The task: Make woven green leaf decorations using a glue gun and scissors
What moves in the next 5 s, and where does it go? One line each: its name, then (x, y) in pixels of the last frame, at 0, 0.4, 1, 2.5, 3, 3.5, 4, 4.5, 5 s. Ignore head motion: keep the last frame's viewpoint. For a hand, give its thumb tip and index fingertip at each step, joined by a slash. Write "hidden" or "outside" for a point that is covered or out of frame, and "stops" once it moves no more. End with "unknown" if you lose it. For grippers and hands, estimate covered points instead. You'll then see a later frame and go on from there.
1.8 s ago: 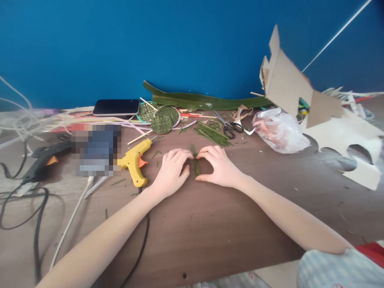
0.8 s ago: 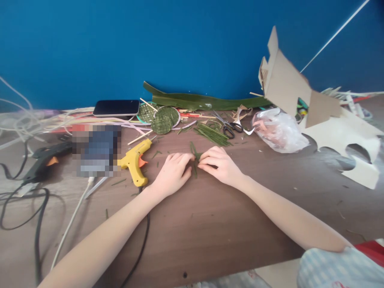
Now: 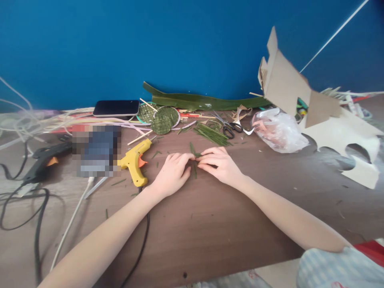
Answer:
left hand: (187, 168)/(194, 162) (189, 168)/(195, 162) (193, 171)/(200, 161) (191, 170)/(197, 162) (191, 170)/(198, 160) (191, 170)/(198, 161) (192, 170)/(198, 163) (192, 171)/(199, 164) (195, 171)/(198, 164)
right hand: (200, 165)/(198, 167) (199, 165)/(198, 167) (203, 153)/(201, 158) (205, 156)/(206, 156) (203, 160)/(194, 149) (201, 161)/(192, 155) (200, 160)/(196, 159) (203, 161)/(195, 157) (198, 162)/(194, 159)

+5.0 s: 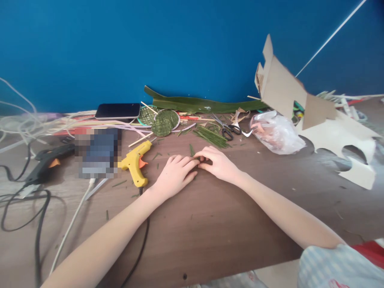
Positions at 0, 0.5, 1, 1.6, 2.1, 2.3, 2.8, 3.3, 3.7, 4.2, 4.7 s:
left hand: (195, 172)/(198, 165) (193, 169)/(195, 166) (193, 169)/(195, 166) (193, 168)/(196, 165) (189, 166)/(194, 161) (188, 166)/(194, 161) (188, 167)/(197, 161) (190, 168)/(198, 162) (187, 166)/(195, 160) (185, 166)/(191, 157) (186, 165)/(191, 161)
right hand: (198, 163)/(194, 160) (203, 163)/(195, 161) (199, 158)/(199, 161) (201, 171)/(202, 173) (205, 160)/(203, 161) (205, 161)/(202, 162) (200, 167)/(200, 168) (202, 160)/(201, 162) (205, 160)/(203, 156) (201, 166)/(193, 156) (198, 171)/(192, 156)

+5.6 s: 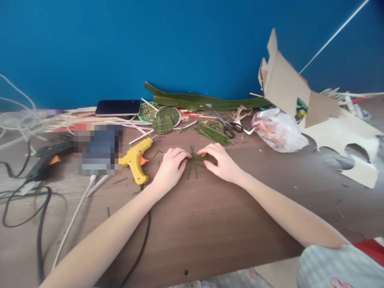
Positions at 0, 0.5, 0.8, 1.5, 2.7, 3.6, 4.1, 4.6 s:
right hand: (207, 161)/(198, 157) (205, 160)/(201, 160) (205, 160)/(201, 160) (197, 171)/(193, 158) (202, 161)/(198, 160) (205, 159)/(200, 163) (203, 160)/(198, 164) (202, 162)/(199, 163)

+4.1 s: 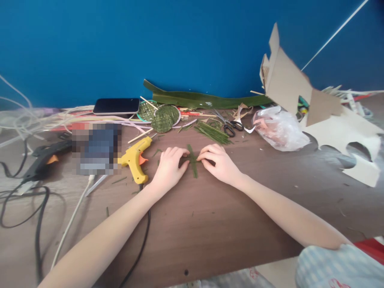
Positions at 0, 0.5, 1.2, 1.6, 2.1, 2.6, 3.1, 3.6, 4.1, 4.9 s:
left hand: (186, 161)/(189, 157) (186, 162)/(189, 158) (187, 162)/(189, 158) (188, 162)/(190, 160) (187, 161)/(190, 160) (189, 163)/(190, 160) (190, 162)/(190, 162) (188, 162)/(192, 160) (186, 163)/(194, 164) (183, 162)/(194, 166)
right hand: (203, 159)/(198, 163) (202, 161)/(198, 163) (199, 161)/(197, 158) (197, 161)/(195, 159) (199, 159)/(195, 158) (197, 162)/(194, 156) (194, 163)/(192, 159) (194, 163)/(191, 158) (204, 153)/(200, 152) (216, 139)/(217, 141)

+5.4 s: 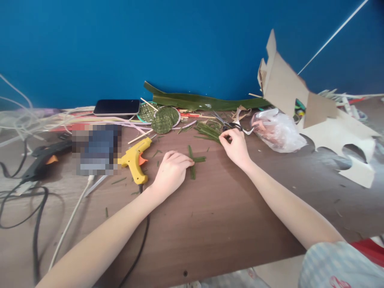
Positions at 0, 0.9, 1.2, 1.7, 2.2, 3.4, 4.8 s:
thin green leaf strip: (204, 138) (202, 139) (204, 134) (203, 134) (188, 143) (191, 145) (192, 153)
left hand: (184, 163)/(194, 167) (184, 166)/(193, 166) (184, 166)/(193, 166) (187, 167)/(193, 165) (187, 167)/(193, 165) (187, 167)/(193, 165) (188, 172)/(194, 166)
right hand: (222, 137)/(221, 140) (210, 140)/(211, 140) (211, 137)/(212, 139) (208, 137)/(207, 135) (195, 145)/(194, 147) (195, 147)/(195, 146) (195, 154)/(195, 150)

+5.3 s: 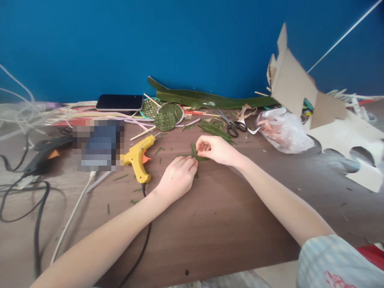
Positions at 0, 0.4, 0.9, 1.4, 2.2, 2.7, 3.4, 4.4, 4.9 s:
thin green leaf strip: hidden hidden hidden hidden (216, 127) (219, 128) (218, 131) (207, 145) (208, 148)
right hand: (199, 154)/(199, 152) (199, 155)/(200, 153) (217, 137)/(216, 136) (220, 138)/(222, 136) (223, 132)/(220, 131) (224, 130)/(224, 129) (219, 134)/(218, 133) (206, 148)/(208, 151) (204, 150)/(207, 151)

